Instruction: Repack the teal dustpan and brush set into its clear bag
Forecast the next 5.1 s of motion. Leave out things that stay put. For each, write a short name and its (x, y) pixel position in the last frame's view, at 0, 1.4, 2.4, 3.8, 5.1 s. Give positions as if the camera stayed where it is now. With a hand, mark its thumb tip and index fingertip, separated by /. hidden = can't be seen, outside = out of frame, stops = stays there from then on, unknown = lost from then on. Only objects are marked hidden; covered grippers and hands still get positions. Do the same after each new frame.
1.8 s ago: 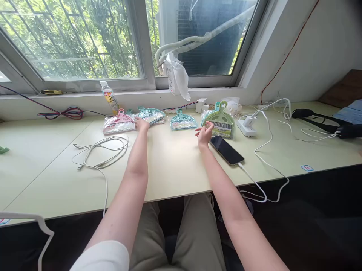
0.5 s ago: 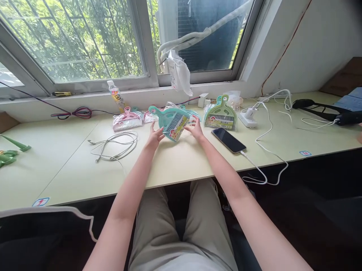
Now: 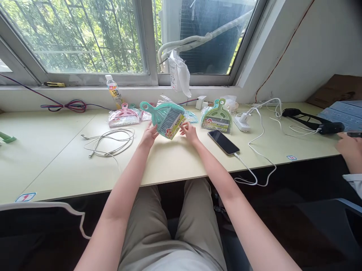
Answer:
teal dustpan: (165, 118) (178, 118) (161, 125) hidden (172, 141)
teal hand brush: (167, 119) (179, 119) (162, 127) hidden (188, 137)
yellow printed label card: (175, 126) (182, 125) (200, 133) (200, 141) (200, 141)
clear plastic bag: (165, 115) (118, 133) (120, 130) stops
left hand: (158, 125)/(155, 118) (112, 127)/(92, 125) (152, 119)/(155, 123) unknown
right hand: (177, 124)/(180, 126) (185, 122)/(187, 122) (197, 125)/(201, 117) unknown

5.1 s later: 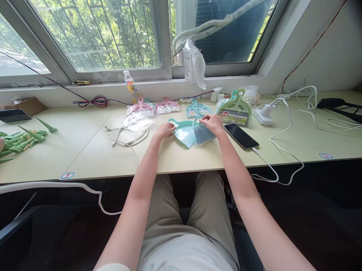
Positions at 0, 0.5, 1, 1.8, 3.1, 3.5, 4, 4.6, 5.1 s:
teal dustpan: (186, 133) (196, 139) (198, 138) (191, 129) (181, 120) (184, 119) (184, 119) (182, 116) (182, 116)
teal hand brush: (201, 130) (198, 140) (200, 138) (193, 131) (183, 122) (185, 120) (187, 119) (184, 116) (185, 116)
yellow printed label card: (218, 130) (218, 130) (218, 130) (218, 130) (211, 136) (194, 124) (193, 125) (191, 120) (191, 120)
left hand: (177, 129)/(174, 133) (176, 129)/(183, 120) (178, 129)/(185, 128) (190, 127)/(189, 124) (179, 124)/(175, 116) (182, 122)/(177, 115) (186, 128)/(179, 116) (183, 123)/(179, 112) (184, 123)/(180, 113)
right hand: (200, 121)/(202, 121) (190, 131)/(192, 130) (190, 132)/(192, 131) (198, 118)/(196, 118) (202, 129)/(204, 128) (199, 112)/(204, 115) (199, 117)/(203, 114) (189, 122)/(192, 118) (191, 122)/(192, 118)

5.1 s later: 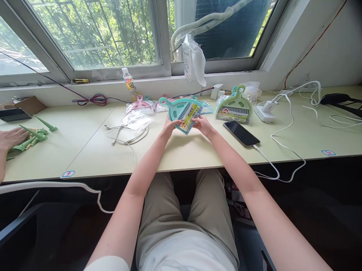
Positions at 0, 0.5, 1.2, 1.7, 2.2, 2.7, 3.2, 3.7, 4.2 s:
teal dustpan: (182, 113) (186, 112) (185, 118) (185, 120) (188, 113) (191, 107) (196, 102) (188, 110) (183, 114)
teal hand brush: (184, 113) (188, 112) (186, 117) (186, 120) (190, 113) (192, 108) (196, 103) (189, 111) (184, 114)
yellow printed label card: (189, 117) (192, 115) (191, 119) (191, 122) (194, 115) (196, 112) (201, 108) (194, 114) (189, 117)
clear plastic bag: (137, 120) (136, 119) (156, 111) (158, 109) (163, 99) (167, 93) (168, 93) (169, 95) (175, 102)
left hand: (183, 121)/(180, 110) (156, 116)/(156, 113) (165, 121)/(167, 120) (158, 120)/(163, 119) (160, 117)/(166, 113) (168, 116)/(165, 100) (163, 106)/(156, 107) (160, 110)/(162, 105) (172, 110)/(171, 108)
right hand: (191, 120)/(192, 115) (193, 118)/(196, 113) (194, 122)/(195, 117) (194, 124)/(194, 119) (195, 119)/(197, 113) (198, 115)/(201, 109) (202, 113)/(205, 108) (197, 116)/(199, 111) (191, 119)/(192, 114)

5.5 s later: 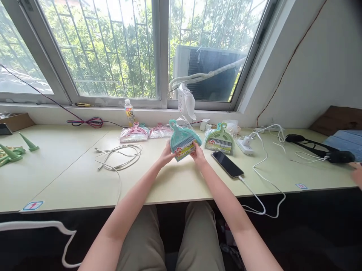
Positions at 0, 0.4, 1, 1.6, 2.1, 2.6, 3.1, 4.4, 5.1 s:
teal dustpan: (184, 141) (183, 142) (179, 141) (182, 138) (178, 140) (184, 136) (182, 137) (174, 139) (172, 145)
teal hand brush: (184, 142) (184, 144) (180, 141) (183, 139) (179, 140) (185, 137) (183, 138) (175, 139) (173, 145)
yellow printed label card: (186, 150) (186, 151) (183, 147) (187, 144) (183, 146) (189, 143) (187, 143) (178, 142) (174, 148)
clear plastic bag: (183, 135) (183, 138) (179, 138) (182, 136) (178, 138) (184, 135) (184, 136) (175, 139) (173, 146)
left hand: (182, 151)/(176, 137) (182, 152)/(176, 139) (179, 152)/(174, 141) (179, 144)/(183, 144) (173, 138)/(173, 136) (182, 144)/(184, 142) (182, 151)/(182, 144) (169, 146)/(170, 142) (162, 148)/(165, 146)
right hand: (192, 141)/(193, 143) (193, 140)/(192, 143) (183, 147)/(188, 143) (187, 143)/(192, 140) (183, 145)/(188, 142) (189, 143)/(193, 136) (188, 144)/(191, 139) (196, 139)/(195, 143) (186, 145)/(186, 148)

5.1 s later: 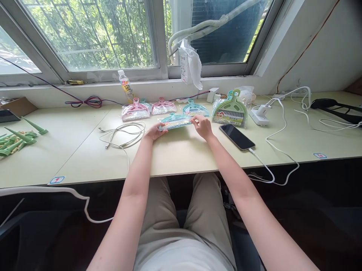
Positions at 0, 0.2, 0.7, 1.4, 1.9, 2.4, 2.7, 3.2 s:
teal dustpan: (175, 121) (177, 123) (181, 117) (183, 116) (182, 114) (180, 119) (179, 117) (190, 119)
teal hand brush: (176, 121) (178, 123) (182, 117) (183, 117) (182, 115) (180, 119) (179, 117) (190, 119)
yellow printed label card: (177, 124) (179, 126) (184, 122) (184, 122) (183, 119) (182, 124) (183, 120) (194, 122)
clear plastic bag: (176, 122) (178, 123) (182, 118) (183, 117) (182, 115) (180, 120) (179, 117) (190, 120)
left hand: (165, 125)/(168, 123) (167, 127)/(168, 124) (173, 128)/(173, 126) (173, 117)/(179, 120) (176, 119)/(162, 111) (187, 131)/(192, 124) (177, 126)/(183, 123) (190, 126)/(195, 124)
right hand: (191, 120)/(190, 123) (193, 118)/(192, 122) (196, 114)/(192, 112) (195, 116)/(194, 113) (196, 116)/(196, 111) (194, 118)/(196, 116) (196, 113)/(194, 113) (225, 119)/(222, 116)

